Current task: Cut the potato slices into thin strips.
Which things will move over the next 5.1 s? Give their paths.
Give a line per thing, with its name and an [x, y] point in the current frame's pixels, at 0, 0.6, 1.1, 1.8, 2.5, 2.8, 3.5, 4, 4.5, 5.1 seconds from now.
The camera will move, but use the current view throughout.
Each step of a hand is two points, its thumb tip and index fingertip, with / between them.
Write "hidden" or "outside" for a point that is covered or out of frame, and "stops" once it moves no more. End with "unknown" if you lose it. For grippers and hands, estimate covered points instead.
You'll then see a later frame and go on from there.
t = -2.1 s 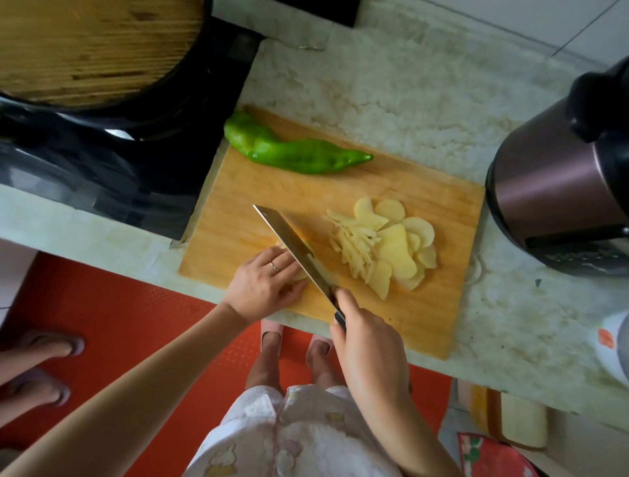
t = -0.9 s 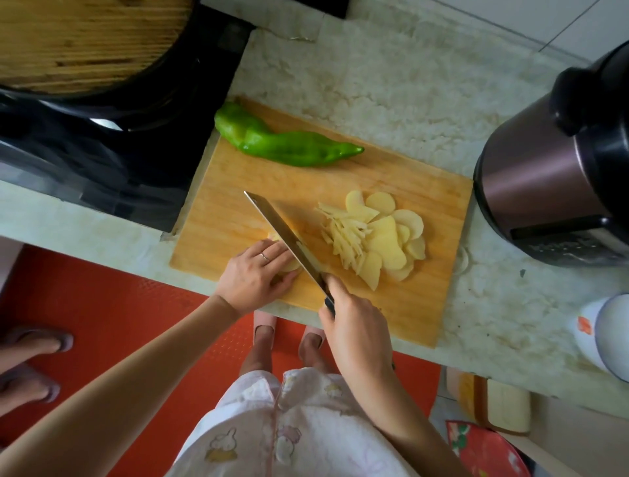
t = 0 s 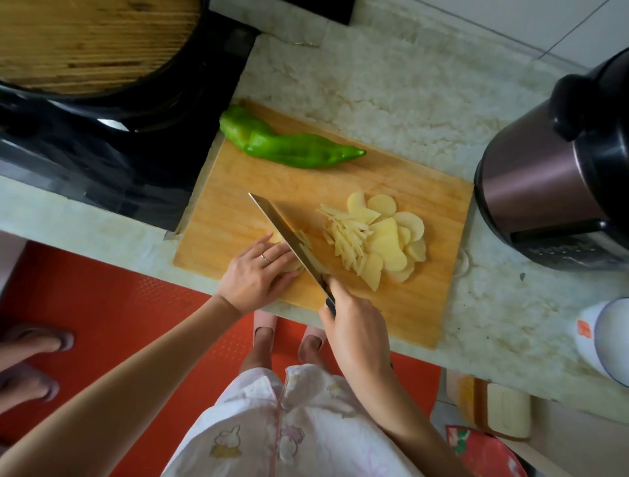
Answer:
cleaver with black handle: [292, 241] [289, 235] [291, 241] [286, 241] [286, 239] [284, 244] [285, 247] [285, 245] [280, 238] [284, 251]
right hand: [324, 294]/[325, 270] [323, 282]/[322, 259] [327, 293]/[324, 279] [323, 291]/[321, 267] [321, 286]/[318, 263] [325, 290]/[321, 262] [324, 295]/[321, 270] [323, 293]/[320, 270] [314, 284]/[315, 263] [322, 297]/[320, 284]

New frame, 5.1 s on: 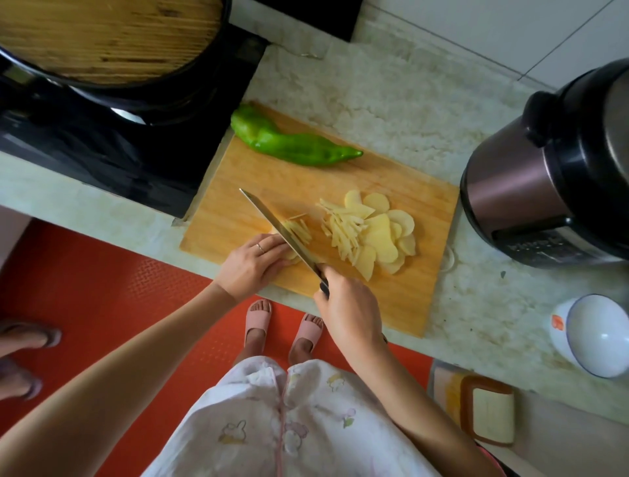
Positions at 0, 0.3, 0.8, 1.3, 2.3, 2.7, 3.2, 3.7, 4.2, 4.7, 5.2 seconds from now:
cleaver with black handle: [286, 236] [280, 231] [275, 225] [275, 227] [274, 230] [275, 240] [277, 240] [276, 240] [277, 232] [367, 254] [370, 269]
left hand: [289, 254]/[288, 243] [289, 253]/[289, 244] [288, 252]/[287, 245] [287, 253]/[287, 245] [287, 252]/[286, 245] [286, 251]/[288, 246] [285, 251]/[286, 245] [284, 248]/[284, 244] [283, 255]/[283, 243] [379, 261]/[396, 235] [360, 216]/[360, 218]
right hand: [319, 278]/[318, 267] [317, 277]/[314, 268] [307, 271]/[307, 252] [308, 271]/[307, 255] [306, 272]/[305, 254] [312, 283]/[310, 257] [315, 283]/[313, 258] [315, 281]/[314, 256] [320, 281]/[319, 251] [401, 302]/[415, 276] [434, 304]/[439, 299]

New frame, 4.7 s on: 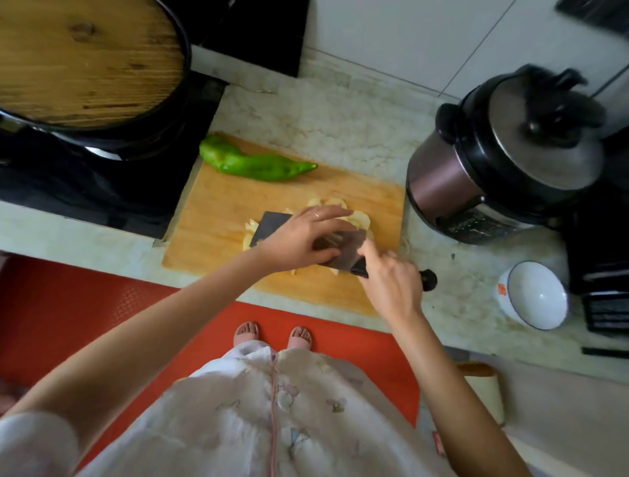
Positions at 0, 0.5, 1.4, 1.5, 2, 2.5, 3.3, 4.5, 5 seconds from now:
cleaver with black handle: [329, 246] [334, 259] [252, 241] [250, 242] [246, 247] [247, 244] [249, 240] [266, 230] [342, 222]
small stack of potato slices: [252, 239] [252, 239] [256, 256] [254, 256] hidden hidden [263, 257] stops
left hand: [339, 249]/[351, 227] [321, 216]/[321, 218] [257, 267]/[257, 251] [257, 264]/[256, 251] [255, 256]/[255, 251] [256, 256]/[255, 251] [255, 257]/[255, 249] [259, 254]/[255, 248] [283, 247]/[282, 249]
right hand: [364, 284]/[370, 258] [391, 281]/[393, 275] [283, 272]/[281, 259] [283, 273]/[280, 258] [279, 276]/[278, 257] [279, 271]/[279, 254] [283, 267]/[280, 253] [303, 265]/[298, 249] [356, 268]/[352, 274]

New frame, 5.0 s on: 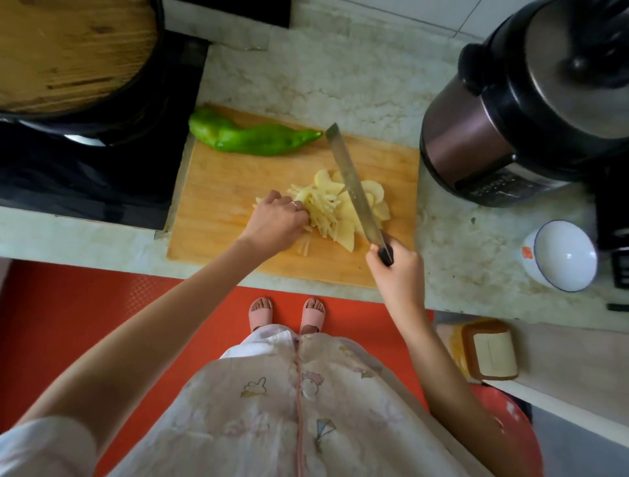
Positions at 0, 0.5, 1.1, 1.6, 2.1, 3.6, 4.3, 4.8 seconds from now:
cleaver with black handle: [358, 197] [371, 212] [323, 212] [332, 197] [262, 221] [253, 232] [253, 220] [257, 232]
left hand: [293, 227]/[293, 229] [289, 190]/[300, 191] [225, 208]/[224, 206] [290, 198]/[294, 199] [270, 248]/[268, 231] [263, 237]/[263, 236] [265, 238]/[265, 230] [264, 237]/[263, 235]
right hand: [375, 245]/[374, 254] [379, 261]/[387, 280] [341, 259]/[349, 277] [349, 247]/[354, 264] [302, 251]/[299, 244] [292, 261]/[290, 242] [295, 244]/[288, 232] [302, 257]/[295, 245]

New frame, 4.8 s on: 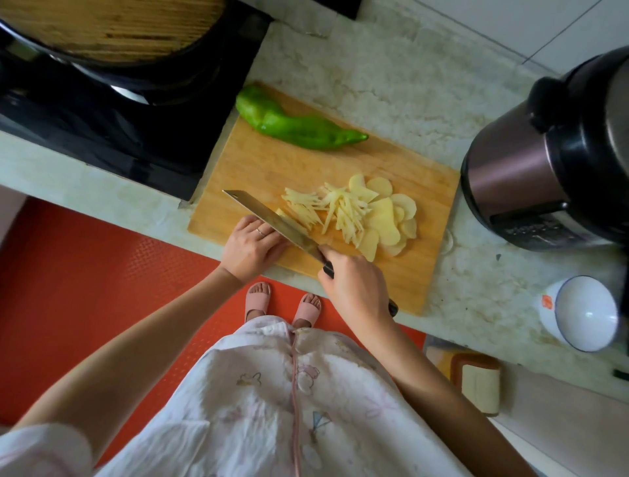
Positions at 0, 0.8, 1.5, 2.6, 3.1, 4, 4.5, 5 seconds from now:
cleaver with black handle: [282, 226] [283, 222] [285, 227] [289, 230] [288, 228] [292, 232] [286, 222] [293, 235]
right hand: [323, 260]/[317, 247] [320, 254]/[317, 241] [325, 260]/[321, 249] [331, 265]/[326, 256] [328, 264]/[325, 256] [332, 268]/[329, 264] [321, 260]/[320, 265] [331, 273]/[328, 268]

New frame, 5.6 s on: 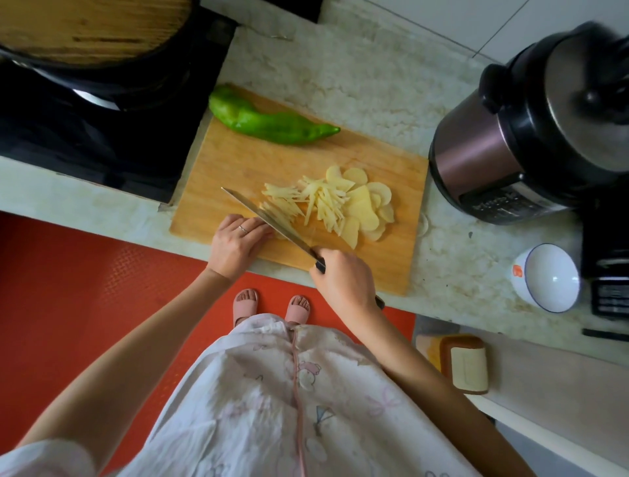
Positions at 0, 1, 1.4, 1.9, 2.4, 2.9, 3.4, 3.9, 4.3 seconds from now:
cleaver with black handle: [276, 225] [315, 218] [344, 222] [379, 228] [382, 220] [310, 221] [271, 227] stops
small stack of potato slices: hidden [279, 233] [279, 233] [279, 233] [279, 233] [281, 235] [269, 229] stops
left hand: [271, 227]/[269, 223] [228, 213]/[237, 209] [343, 199]/[355, 188] [318, 157]/[325, 163] [324, 185]/[327, 182] [273, 243]/[274, 229] [272, 231]/[273, 228] [272, 228]/[271, 225] [271, 226]/[271, 226]
right hand: [316, 258]/[314, 259] [359, 259]/[360, 229] [392, 236]/[384, 207] [433, 263]/[440, 240] [398, 267]/[402, 253] [331, 255]/[334, 260] [308, 257]/[314, 267] [307, 253]/[310, 260] [310, 258]/[310, 254]

